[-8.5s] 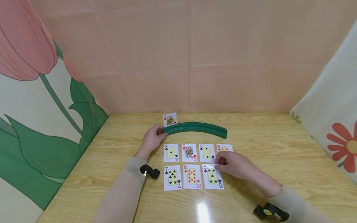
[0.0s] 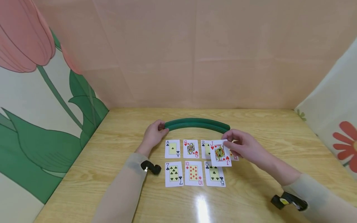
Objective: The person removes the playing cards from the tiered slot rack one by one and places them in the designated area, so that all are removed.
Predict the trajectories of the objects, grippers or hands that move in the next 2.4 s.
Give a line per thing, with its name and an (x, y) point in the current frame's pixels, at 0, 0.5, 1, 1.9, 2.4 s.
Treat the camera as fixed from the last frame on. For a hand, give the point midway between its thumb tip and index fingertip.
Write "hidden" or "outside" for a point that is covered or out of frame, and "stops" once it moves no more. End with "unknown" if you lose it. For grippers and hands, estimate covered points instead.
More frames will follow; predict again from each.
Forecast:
jack of hearts playing card: (220, 153) (233, 162) (239, 173) (237, 174) (237, 175)
right hand: (230, 142) (241, 150) (246, 161) (246, 165) (246, 166)

